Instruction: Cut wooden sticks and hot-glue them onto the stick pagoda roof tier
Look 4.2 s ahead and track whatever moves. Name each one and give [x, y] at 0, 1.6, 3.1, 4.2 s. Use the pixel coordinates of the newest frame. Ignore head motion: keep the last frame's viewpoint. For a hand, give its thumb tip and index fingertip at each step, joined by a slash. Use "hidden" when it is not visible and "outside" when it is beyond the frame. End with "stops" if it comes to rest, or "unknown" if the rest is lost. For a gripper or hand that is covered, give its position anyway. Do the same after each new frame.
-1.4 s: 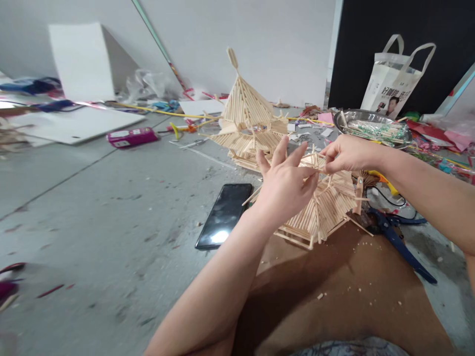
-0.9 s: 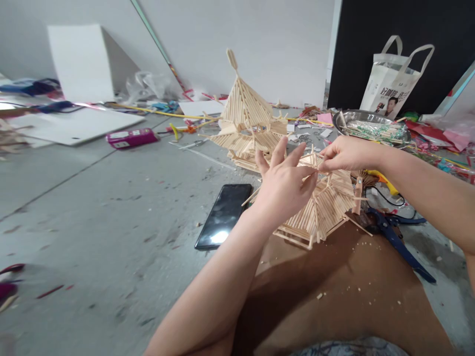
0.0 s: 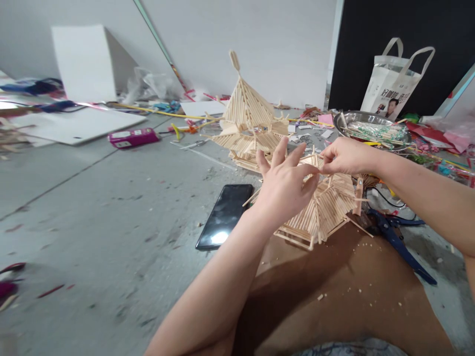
left hand: [313, 177]/[318, 178] [318, 168]/[315, 179] stops
right hand: [325, 173]/[328, 176] [323, 174]/[322, 175] [326, 168]/[334, 175] [315, 162]/[329, 171]

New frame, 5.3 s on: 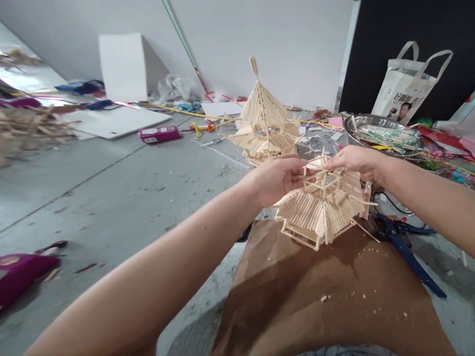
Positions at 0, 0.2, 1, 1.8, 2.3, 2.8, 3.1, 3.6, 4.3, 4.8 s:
left hand: [306, 164]/[306, 160] [311, 163]/[316, 164] [319, 173]/[324, 159] [318, 176]/[316, 157] [318, 175]/[316, 154] [318, 175]/[318, 153] [319, 175]/[317, 153] [319, 175]/[317, 151] [319, 174]/[315, 151] [315, 174]/[319, 152]

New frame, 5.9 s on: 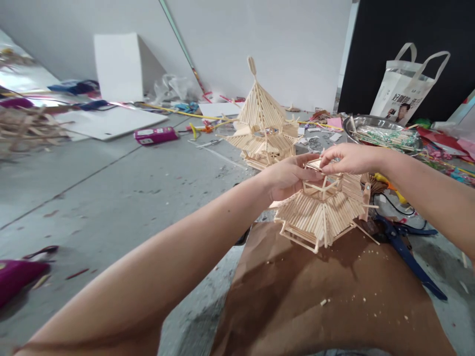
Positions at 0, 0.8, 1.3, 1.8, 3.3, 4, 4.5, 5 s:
right hand: [323, 174]/[320, 175] [326, 161]/[331, 163] [331, 175]/[338, 182] [333, 174]/[337, 183] [339, 166]/[331, 167] [407, 184]/[401, 184] [333, 172]/[336, 179] [335, 171]/[336, 181]

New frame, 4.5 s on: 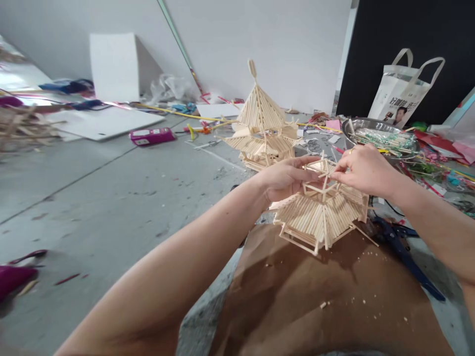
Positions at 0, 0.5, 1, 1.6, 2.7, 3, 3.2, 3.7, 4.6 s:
yellow hot glue gun: [391, 185] [391, 185] [391, 185] [391, 185] [386, 153] [374, 154] [370, 155] [367, 154] [366, 153]
left hand: [317, 178]/[322, 160] [316, 178]/[322, 161] [318, 177]/[323, 160] [305, 167]/[312, 155] [312, 177]/[313, 157] stops
right hand: [332, 174]/[335, 180] [334, 173]/[336, 183] [336, 170]/[339, 177] [402, 193]/[407, 201] [381, 170]/[381, 179] [369, 168]/[378, 183] [363, 168]/[378, 182] [359, 167]/[377, 181] [358, 168]/[377, 181]

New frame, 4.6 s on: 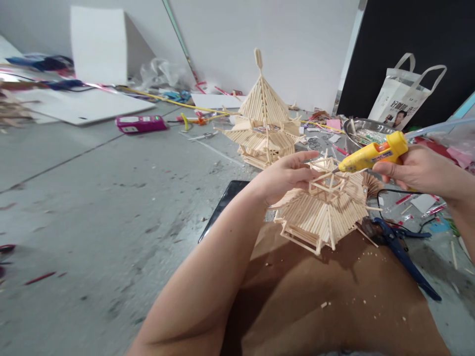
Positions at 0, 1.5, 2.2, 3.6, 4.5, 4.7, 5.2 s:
yellow hot glue gun: [377, 154] [380, 155] [387, 157] [384, 158] stops
left hand: [318, 174]/[319, 156] [321, 177]/[325, 156] [323, 181]/[331, 160] [323, 182]/[329, 159] [324, 179]/[325, 165] [323, 178]/[324, 165] [327, 181]/[329, 166]
right hand: [369, 168]/[385, 182] [371, 169]/[388, 179] [379, 170]/[386, 182] [377, 171]/[396, 185] [376, 172]/[397, 187] [376, 174]/[391, 186] [376, 171]/[393, 185]

